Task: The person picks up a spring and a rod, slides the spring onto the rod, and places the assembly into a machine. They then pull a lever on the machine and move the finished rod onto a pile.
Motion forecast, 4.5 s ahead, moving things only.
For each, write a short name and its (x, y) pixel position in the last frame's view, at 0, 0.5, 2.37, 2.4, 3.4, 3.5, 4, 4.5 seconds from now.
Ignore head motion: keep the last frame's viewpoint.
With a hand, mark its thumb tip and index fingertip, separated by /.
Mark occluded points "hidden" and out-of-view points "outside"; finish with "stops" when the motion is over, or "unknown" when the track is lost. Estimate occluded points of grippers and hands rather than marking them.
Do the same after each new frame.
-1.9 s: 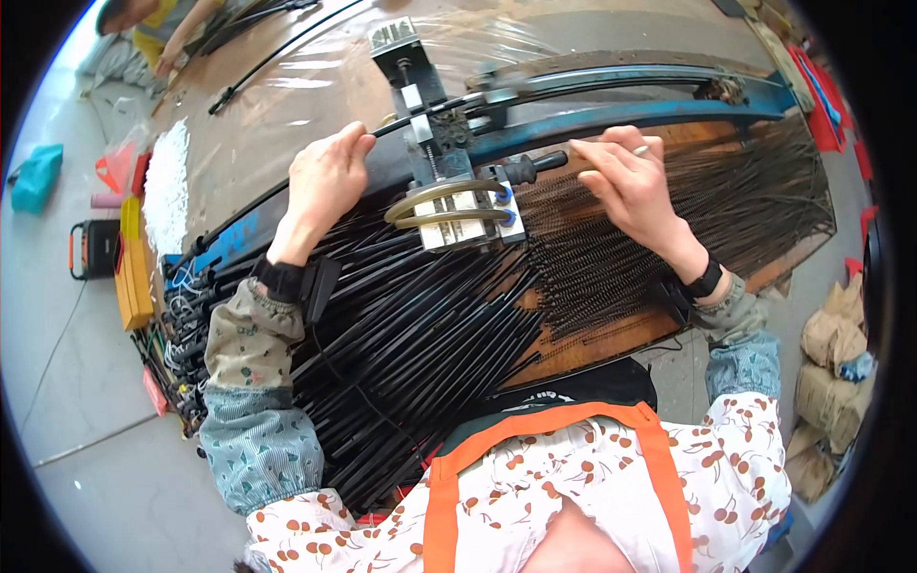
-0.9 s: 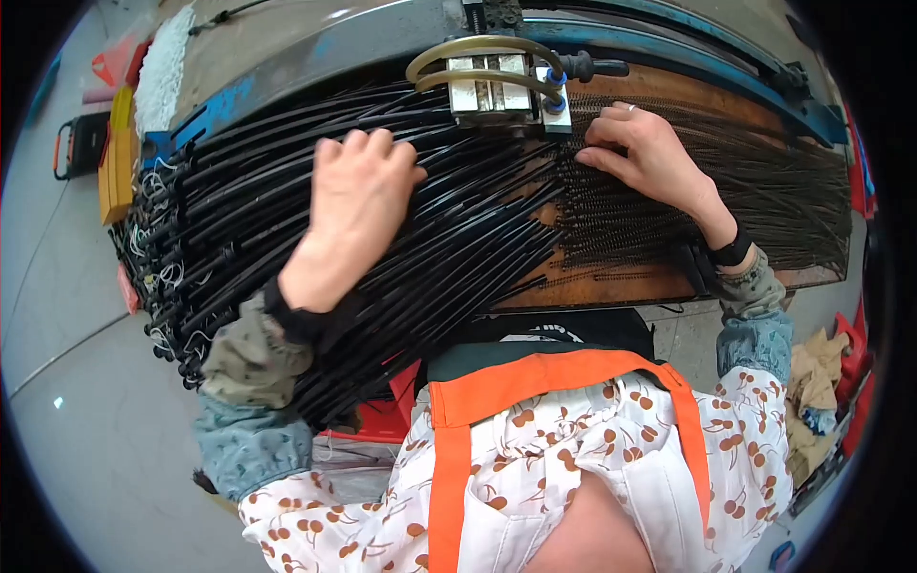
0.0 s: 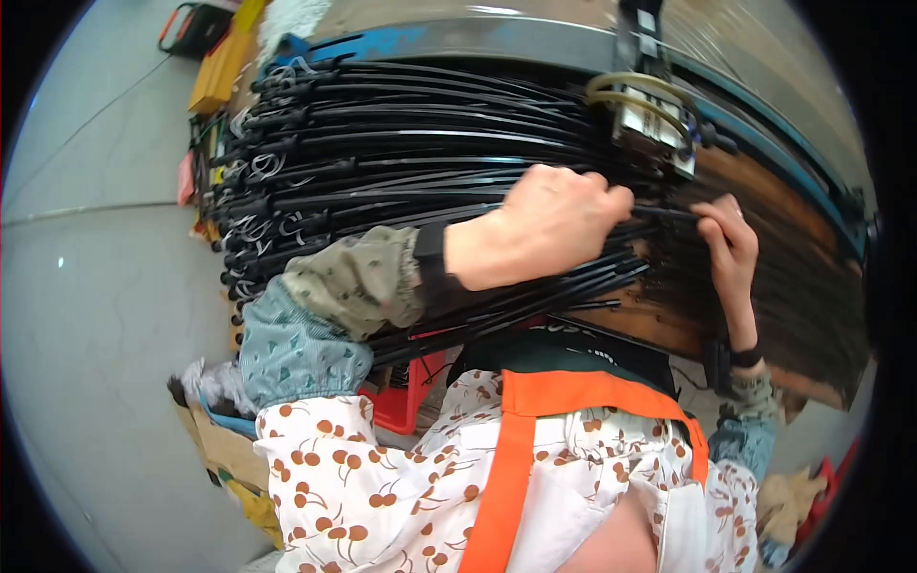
black rod: (480, 212) (578, 152) (668, 71) (666, 66) (621, 175) (618, 171) (539, 153) (539, 153)
long coil spring: (767, 241) (781, 293) (841, 268) (844, 266) hidden hidden hidden hidden
left hand: (603, 216)/(602, 210) (682, 210)/(681, 203) (737, 124)/(768, 127) (736, 129)/(767, 131) (676, 212)/(709, 204) (675, 211)/(707, 201) (518, 261)/(514, 251) (547, 245)/(530, 249)
right hand: (697, 220)/(695, 210) (735, 239)/(742, 212) (834, 230)/(835, 234) (832, 225)/(832, 232) (720, 392)/(743, 378) (706, 387)/(729, 374) (668, 362)/(698, 358) (656, 238)/(660, 223)

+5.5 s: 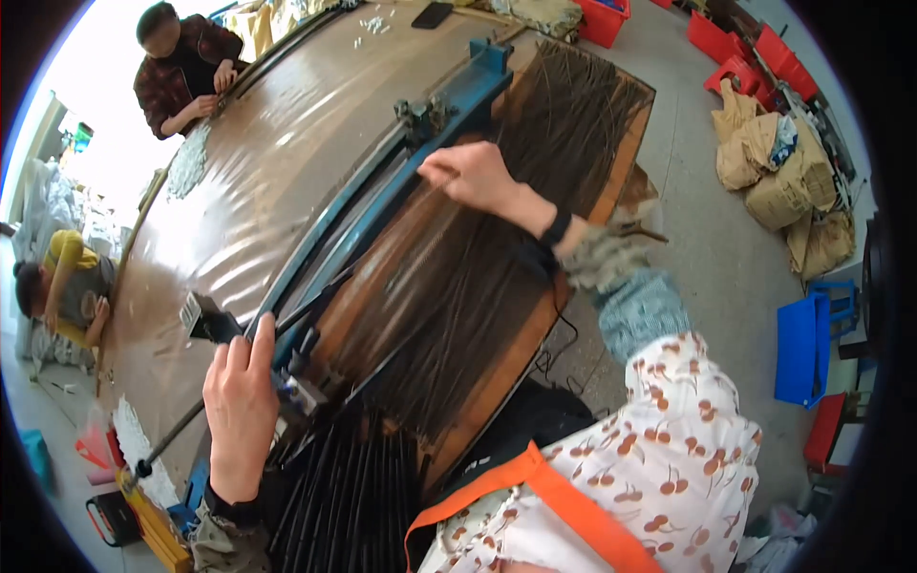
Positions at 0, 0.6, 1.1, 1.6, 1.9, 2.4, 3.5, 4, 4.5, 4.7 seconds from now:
black rod: (236, 370) (215, 384) (231, 420) (121, 515) (156, 549) (164, 519) (206, 399) (202, 413) (207, 403) (205, 404)
long coil spring: (430, 179) (407, 241) (388, 279) (164, 244) (71, 346) (219, 319) (273, 288) (281, 280) (290, 271) hidden
black machine lever: (307, 344) (307, 344) (307, 344) (307, 344) (307, 344) (307, 344) (307, 344) (319, 328) (331, 336) (331, 336)
left hand: (253, 366)/(264, 314) (231, 373)/(242, 328) (240, 414)/(248, 367) (115, 494)/(101, 480) (154, 537)/(141, 527) (171, 478)/(162, 464) (222, 374)/(219, 381) (211, 392)/(209, 402) (221, 376)/(218, 388) (220, 377)/(217, 390)
right hand: (413, 187)/(411, 168) (377, 255)/(373, 245) (319, 327)/(281, 307) (198, 359)/(195, 348) (192, 377)/(191, 366) (338, 176)/(330, 180) (356, 300)/(332, 280) (330, 330)/(307, 308) (353, 305)/(338, 291) (354, 311)/(337, 298)

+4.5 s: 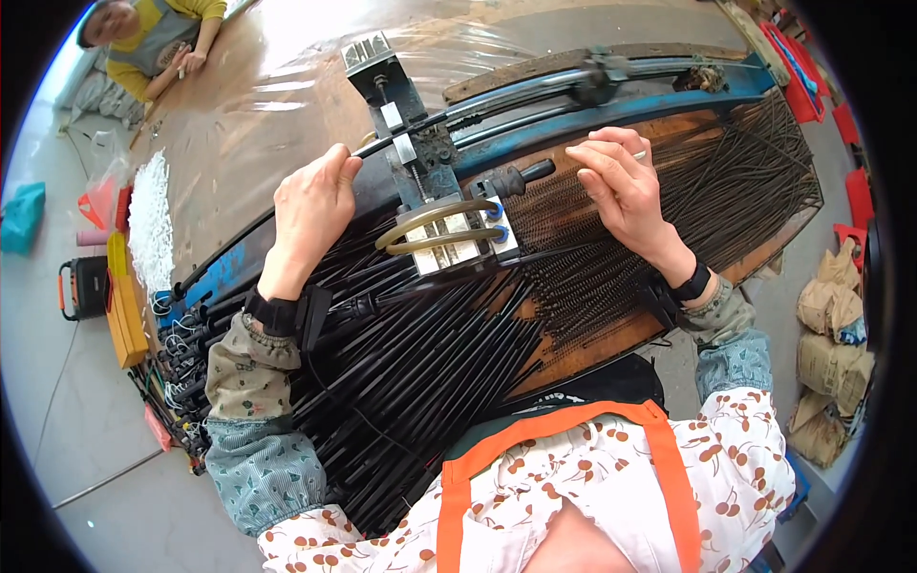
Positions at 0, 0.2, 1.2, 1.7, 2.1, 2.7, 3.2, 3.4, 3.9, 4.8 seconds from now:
black rod: (315, 182) (306, 185) (266, 163) (248, 54) stops
black rod: hidden hidden hidden hidden hidden (350, 334) (400, 336) (412, 301) (481, 167) (511, 122)
long coil spring: hidden hidden hidden hidden (639, 236) (609, 250) (638, 247) hidden hidden (695, 158)
left hand: (356, 158)/(338, 170) (353, 159)/(335, 172) (271, 198)/(270, 166) (381, 274)/(378, 270) (387, 268)/(398, 250) (378, 335)/(383, 308) (422, 337)/(432, 313) (424, 299)/(435, 285) (498, 174)/(518, 156) (516, 122)/(528, 104)
right hand: (580, 172)/(575, 150) (577, 178)/(569, 156) (713, 142)/(704, 126) (532, 205)/(530, 190) (587, 267)/(582, 264) (499, 276)/(491, 263) (547, 280)/(523, 266) (558, 264)/(529, 244) (618, 185)/(630, 130) (676, 180)/(682, 136)

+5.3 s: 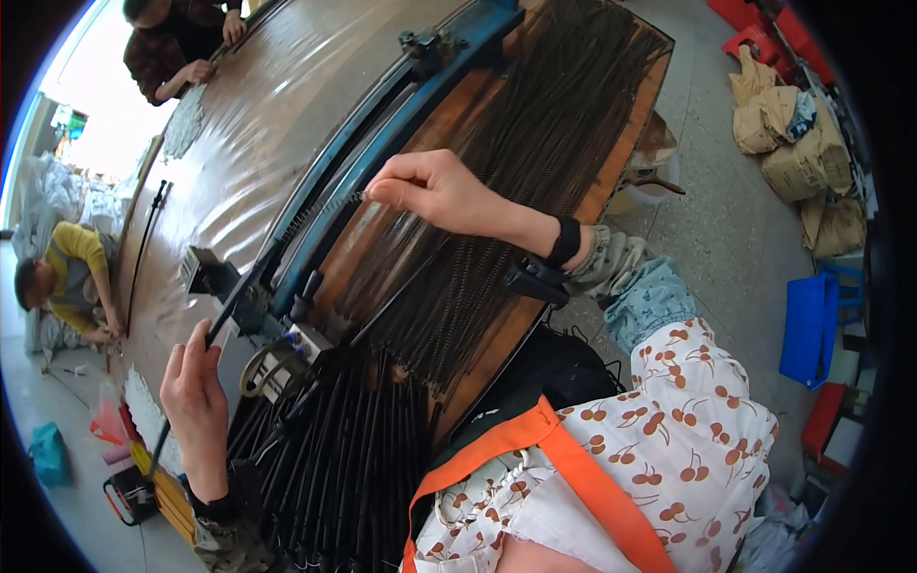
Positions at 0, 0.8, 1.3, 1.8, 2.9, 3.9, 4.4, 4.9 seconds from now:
black rod: (193, 361) (211, 409) (128, 428) (193, 474) (239, 327) (217, 332) hidden hidden
long coil spring: (387, 191) (379, 228) (210, 224) (103, 337) (302, 189) hidden hidden hidden
left hand: (206, 352)/(202, 320) (219, 413)/(211, 387) (128, 444)/(117, 436) (179, 484)/(171, 480) (226, 336)/(228, 338) (213, 337)/(212, 341) (193, 391)/(182, 382) (387, 428)/(376, 433)
right hand: (370, 200)/(371, 198) (353, 252)/(329, 232) (269, 239)/(275, 236) (218, 331)/(222, 316) (395, 68)/(398, 61) (334, 269)/(316, 264) (487, 305)/(466, 312) (452, 313)/(436, 320)

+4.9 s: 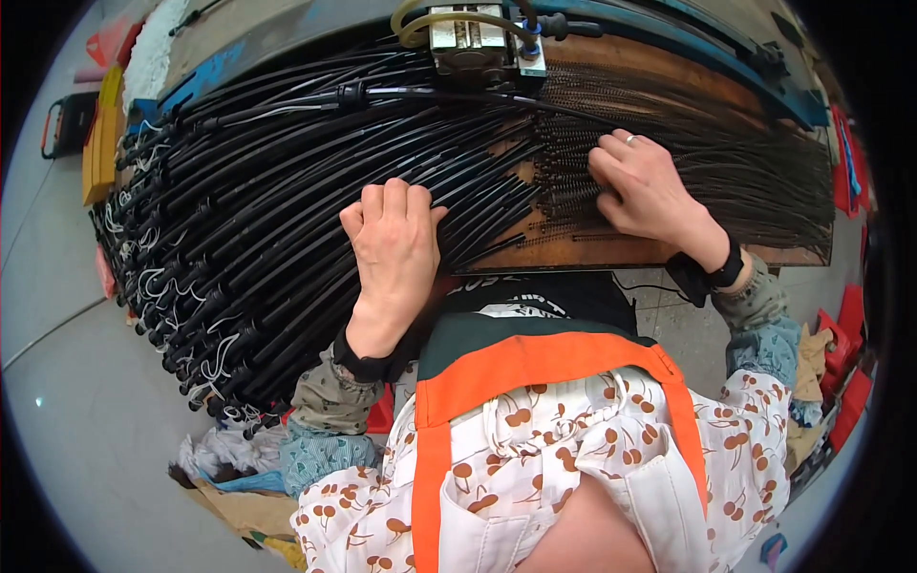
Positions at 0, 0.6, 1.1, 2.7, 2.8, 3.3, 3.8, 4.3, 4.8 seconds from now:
black rod: (380, 236) (410, 228) (398, 238) outside outside hidden (99, 122) (126, 94) outside
long coil spring: hidden (653, 175) hidden (714, 82) (710, 75) outside hidden outside outside
left hand: (441, 210)/(428, 203) (424, 234)/(438, 195) (488, 223)/(493, 209) outside outside unknown
right hand: (614, 184)/(604, 173) (559, 166)/(553, 156) (627, 166)/(617, 138) (669, 82)/(705, 48) (682, 87)/(706, 55) (673, 39)/(671, 24) outside outside (756, 58)/(760, 55)

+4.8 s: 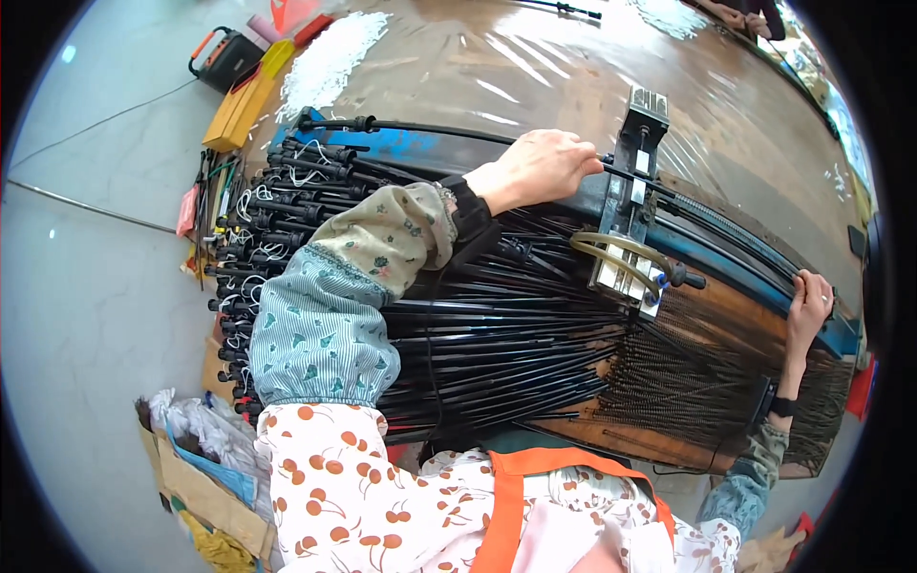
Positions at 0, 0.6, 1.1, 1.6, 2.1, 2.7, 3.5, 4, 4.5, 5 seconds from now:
black rod: (509, 142) (549, 146) (560, 139) hidden hidden hidden hidden (608, 12) stops
black rod: hidden hidden hidden hidden (453, 417) (490, 410) (551, 380) (676, 218) (655, 217) (592, 195)
long coil spring: (738, 233) (690, 199) hidden hidden hidden hidden hidden hidden hidden hidden
long coil spring: hidden hidden hidden hidden hidden hidden (716, 364) (764, 316) (743, 348) (730, 323)
left hand: (599, 170)/(580, 164) (594, 160)/(576, 157) (575, 145)/(570, 142) (524, 204)/(532, 191) (518, 411)/(516, 409) (536, 410)/(536, 405) (537, 395)/(568, 381) (678, 233)/(707, 231) (657, 234)/(690, 240) (590, 205)/(630, 200)
right hand: (801, 278)/(805, 275) (728, 306)/(736, 286) (688, 284)/(695, 267) (643, 446)/(647, 432) (640, 372)/(639, 352) (636, 362)/(628, 349) (712, 349)/(740, 324) (754, 331)/(771, 308) (721, 336)/(758, 299) (709, 296)/(725, 285)

